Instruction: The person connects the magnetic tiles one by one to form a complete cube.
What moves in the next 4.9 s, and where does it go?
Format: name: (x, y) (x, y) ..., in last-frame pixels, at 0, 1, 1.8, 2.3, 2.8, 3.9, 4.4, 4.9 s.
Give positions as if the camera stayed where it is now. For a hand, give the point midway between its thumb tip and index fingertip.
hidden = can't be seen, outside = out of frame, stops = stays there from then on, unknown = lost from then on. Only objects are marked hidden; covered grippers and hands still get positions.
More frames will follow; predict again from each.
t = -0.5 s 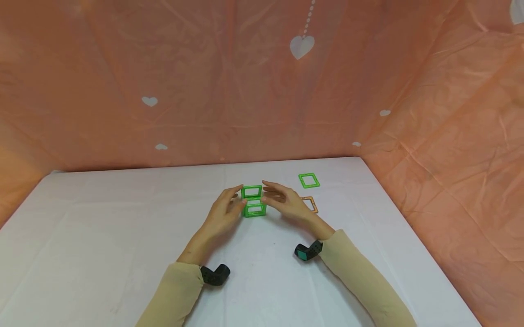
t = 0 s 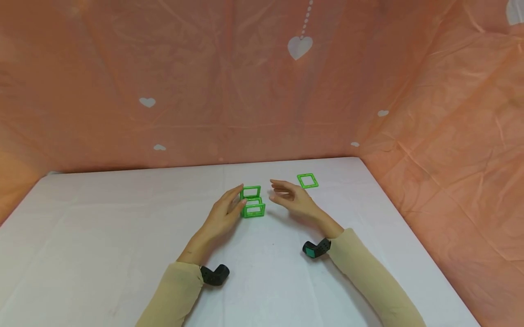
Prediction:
orange and blue square magnetic tile: (305, 205) (305, 205) (304, 205) (303, 205) (298, 202) (281, 196) (274, 197) (269, 199)
right hand: (268, 189) (289, 197) (293, 207) (292, 206) (288, 200) (277, 191) (271, 192) (268, 193)

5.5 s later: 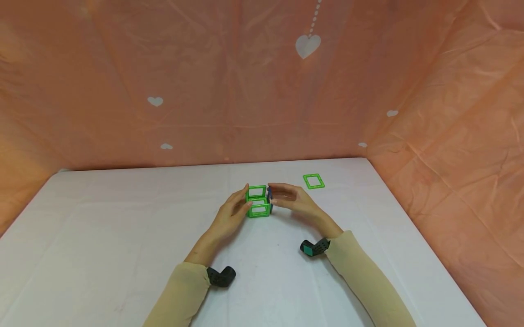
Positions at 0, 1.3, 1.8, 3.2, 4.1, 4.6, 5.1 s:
right hand: (268, 194) (273, 191) (291, 183) (311, 179) (311, 183) (310, 181) (304, 180)

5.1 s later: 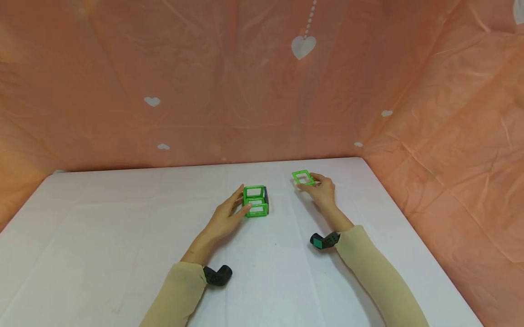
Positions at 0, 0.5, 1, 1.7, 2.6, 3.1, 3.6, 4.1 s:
green square magnetic tile: (303, 178) (297, 178) (289, 179) (280, 182) (269, 184) (263, 187) (260, 191) (255, 195)
right hand: (301, 179) (295, 179) (288, 181) (279, 183) (271, 186) (265, 188) (262, 191) (260, 194)

